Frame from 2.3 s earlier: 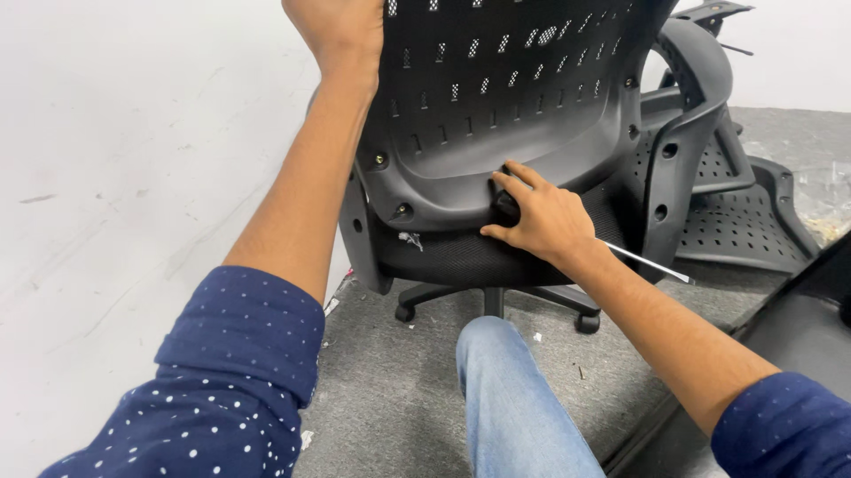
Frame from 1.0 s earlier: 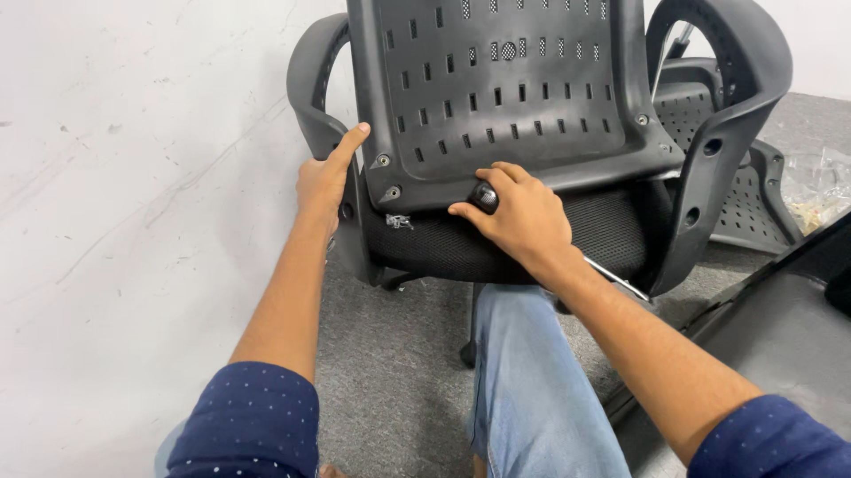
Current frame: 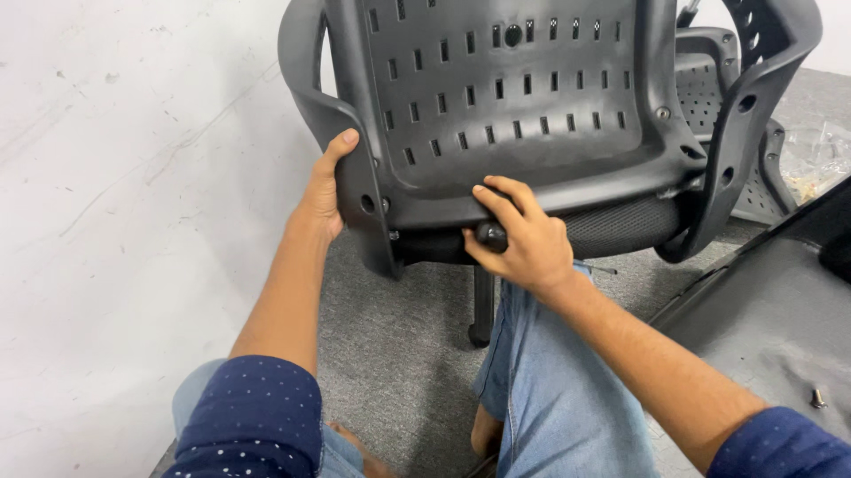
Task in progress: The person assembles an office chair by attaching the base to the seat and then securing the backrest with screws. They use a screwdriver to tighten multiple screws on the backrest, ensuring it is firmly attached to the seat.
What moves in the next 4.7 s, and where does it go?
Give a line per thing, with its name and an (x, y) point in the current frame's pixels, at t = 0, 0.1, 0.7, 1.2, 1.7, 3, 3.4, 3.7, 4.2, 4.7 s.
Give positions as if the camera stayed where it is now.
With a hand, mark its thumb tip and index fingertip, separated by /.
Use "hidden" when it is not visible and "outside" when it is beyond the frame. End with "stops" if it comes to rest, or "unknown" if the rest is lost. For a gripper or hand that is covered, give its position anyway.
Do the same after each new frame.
black perforated chair backrest: (505, 86) (492, 85) (410, 78) (409, 79) (399, 72) (388, 69) (366, 63) stops
black office chair with armrests and wheeled base: (532, 232) (525, 222) (452, 210) (446, 213) (443, 205) (437, 173) stops
black-handled screwdriver: (539, 252) (539, 239) (504, 222) (485, 230) (496, 229) (488, 200) (603, 207) outside outside outside
left hand: (351, 136)/(370, 147) (350, 140)/(368, 150) (289, 144)/(299, 147) (268, 143)/(306, 141) (281, 149)/(300, 149) (373, 180)/(314, 146) (553, 187)/(552, 176) (756, 334)/(755, 315) (799, 418)/(825, 397) (785, 400)/(805, 395)
right hand: (467, 231)/(478, 187) (472, 225)/(480, 180) (419, 231)/(438, 172) (387, 233)/(417, 176) (405, 229)/(428, 177) (430, 182)/(437, 151) (562, 184)/(569, 170) (804, 315)/(837, 298) (830, 456)/(839, 451) (812, 451)/(826, 457)

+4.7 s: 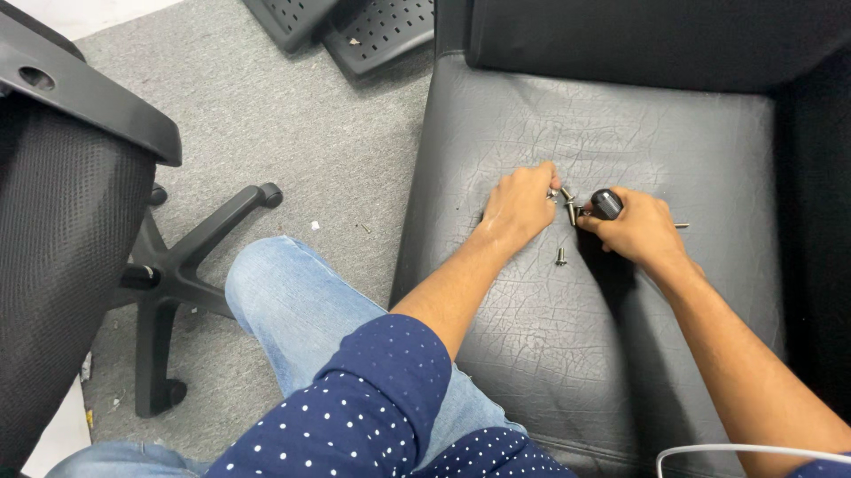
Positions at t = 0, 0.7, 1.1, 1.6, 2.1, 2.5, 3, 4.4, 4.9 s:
black office chair with armrests and wheeled base: (73, 239) (73, 239) (73, 239) (73, 239) (73, 239) (73, 239) (152, 266) (170, 280) (170, 291)
black-handled screwdriver: (636, 246) (604, 216) (619, 236) (580, 235) (276, 238) outside (9, 203) (145, 171) (145, 241)
bunch of metal screws: (558, 198) (530, 195) (526, 210) (486, 212) hidden hidden hidden hidden hidden
single metal screw: hidden hidden (556, 192) (513, 197) (197, 233) hidden hidden hidden hidden
left hand: (541, 200)/(551, 183) (530, 173)/(550, 179) (527, 172)/(545, 181) (498, 177)/(512, 178) (136, 246)/(169, 218) outside outside outside outside
right hand: (580, 223)/(594, 216) (569, 198)/(586, 202) (555, 187)/(558, 189) (507, 196)/(518, 195) (178, 230)/(185, 223) outside outside (21, 221)/(53, 182) (10, 270)/(46, 241)

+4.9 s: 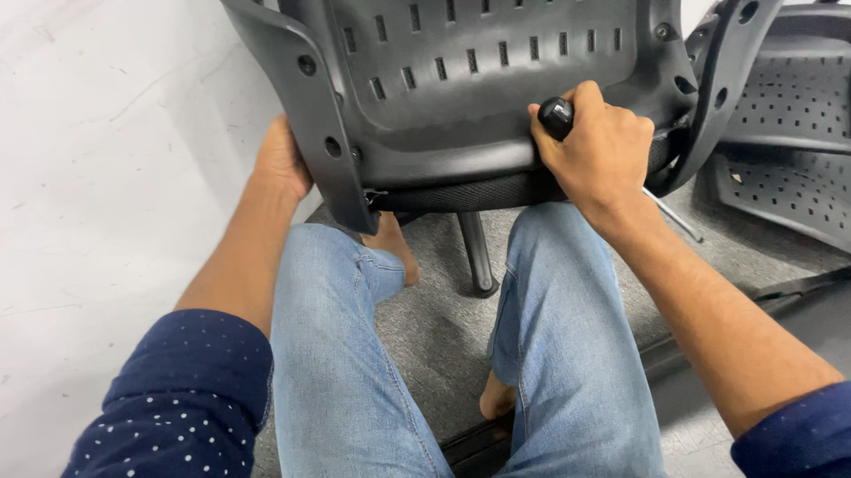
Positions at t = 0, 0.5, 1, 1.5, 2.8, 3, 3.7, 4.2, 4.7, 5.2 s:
black perforated chair backrest: (492, 60) (501, 62) (503, 66) (487, 62) (425, 33) stops
black office chair with armrests and wheeled base: (479, 186) (476, 188) (490, 193) (480, 200) (475, 191) (482, 192) (498, 184) stops
black-handled screwdriver: (618, 170) (598, 183) (619, 160) (614, 180) (464, 136) (473, 134) (475, 130) (454, 142) (435, 141) (452, 123)
single metal screw: hidden hidden (572, 114) (556, 124) (367, 118) (375, 118) (386, 120) (358, 112) (347, 109) (335, 105)
left hand: (303, 100)/(323, 102) (291, 75)/(322, 79) (275, 77)/(349, 115) (291, 90)/(338, 102) (296, 120)/(362, 147) (296, 122)/(363, 151) (383, 159)/(389, 157) (361, 139)/(365, 144) (366, 158)/(365, 155) (362, 141)/(366, 148)
right hand: (530, 107)/(567, 111) (522, 120)/(557, 124) (564, 116)/(595, 124) (547, 131)/(583, 138) (383, 125)/(394, 106) (391, 124)/(406, 101) (397, 123)/(407, 98) (372, 123)/(376, 86) (362, 120)/(370, 106) (376, 109)/(404, 89)

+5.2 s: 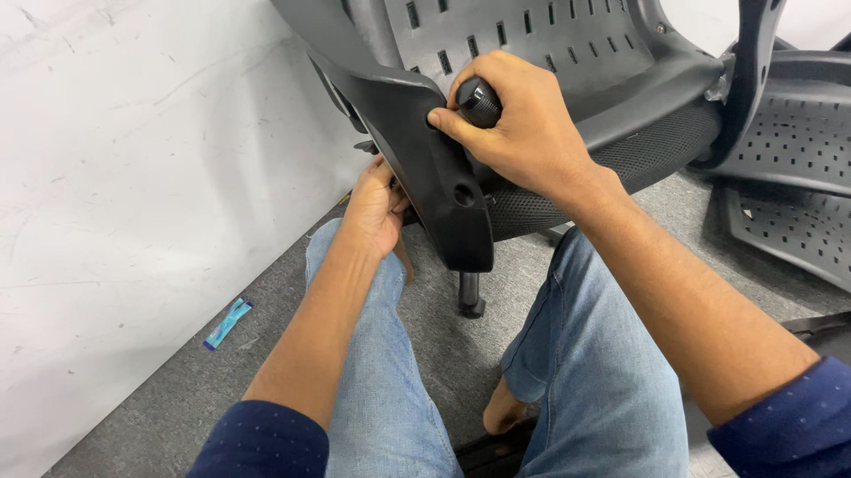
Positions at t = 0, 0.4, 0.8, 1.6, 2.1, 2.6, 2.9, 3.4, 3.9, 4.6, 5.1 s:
black perforated chair backrest: (532, 46) (529, 73) (549, 87) (558, 84) (543, 92) (560, 112) (565, 110) (562, 113) (557, 112) (575, 111) (565, 103)
black office chair with armrests and wheeled base: (519, 199) (514, 209) (516, 200) (514, 196) (510, 201) (496, 195) (496, 192) (485, 192) (470, 187) (463, 178) (475, 188)
black-handled screwdriver: (512, 139) (605, 176) (568, 197) (519, 153) (543, 166) (538, 171) (536, 172) (535, 167) (517, 169) (521, 165) (518, 160)
bunch of metal screws: hidden hidden hidden hidden (405, 192) hidden hidden hidden hidden (387, 176) hidden
left hand: (400, 148)/(404, 154) (368, 133)/(381, 140) (333, 101)/(360, 117) (403, 134)/(410, 131) (395, 154)/(412, 168) (404, 141)/(407, 169) (405, 142)/(416, 165) (407, 154)/(410, 181) (386, 126)/(400, 150) (326, 147)/(381, 174) (440, 169)/(429, 138)
right hand: (435, 119)/(464, 100) (473, 198)/(489, 142) (444, 203)/(460, 152) (438, 131)/(450, 93) (481, 149)/(485, 122) (488, 151)/(488, 123) (493, 153)/(488, 127) (486, 152)/(483, 128) (467, 143)/(470, 123) (467, 144)/(471, 122) (461, 142)/(465, 121)

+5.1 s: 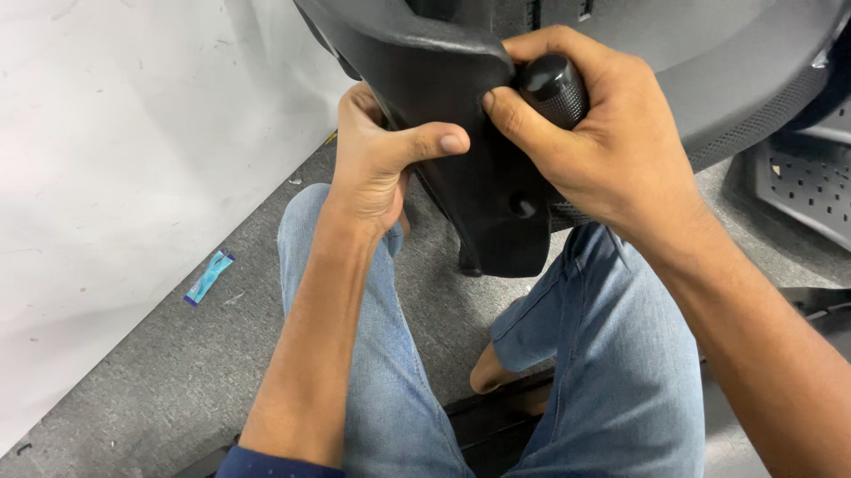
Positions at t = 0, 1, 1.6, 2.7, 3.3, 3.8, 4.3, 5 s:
black perforated chair backrest: (652, 53) outside outside stops
black office chair with armrests and wheeled base: (539, 186) (585, 180) (572, 179) (614, 124) stops
black-handled screwdriver: (574, 133) (619, 177) outside outside outside outside (843, 196) outside
single metal screw: hidden (488, 98) (581, 54) (581, 54) (634, 34) (613, 27) stops
left hand: (466, 139)/(451, 96) (463, 126)/(458, 72) (445, 100)/(434, 73) (482, 64)/(464, 43) (479, 61)/(462, 52) stops
right hand: (498, 105)/(504, 74) (495, 100)/(506, 95) outside outside outside outside outside outside

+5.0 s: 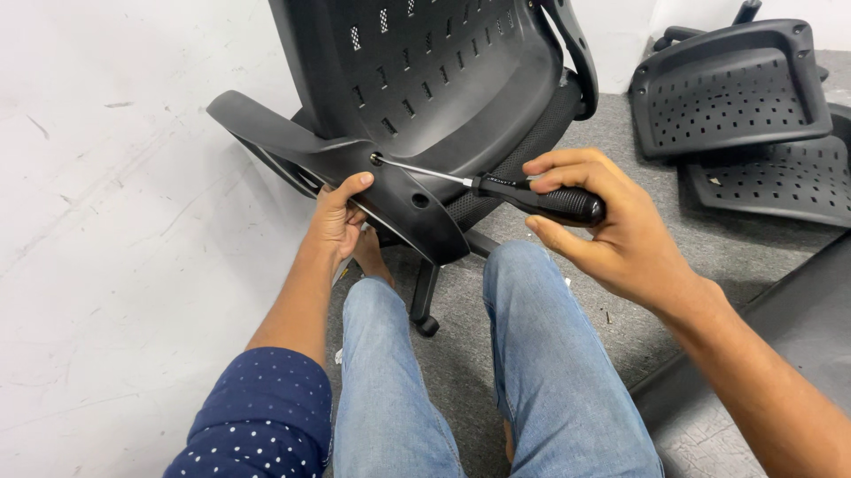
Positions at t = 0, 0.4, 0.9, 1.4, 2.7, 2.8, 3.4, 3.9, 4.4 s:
black-handled screwdriver: (492, 186) (490, 200) (480, 195) (472, 205) (479, 199) (473, 207) (474, 205) (481, 200) (483, 202)
right hand: (533, 228)/(538, 191) (522, 230)/(534, 195) (504, 218)/(524, 193) (496, 236)/(505, 200) (505, 227)/(498, 198) (502, 235)/(495, 208) (505, 236)/(495, 202) (513, 226)/(508, 193) (510, 222)/(508, 192)

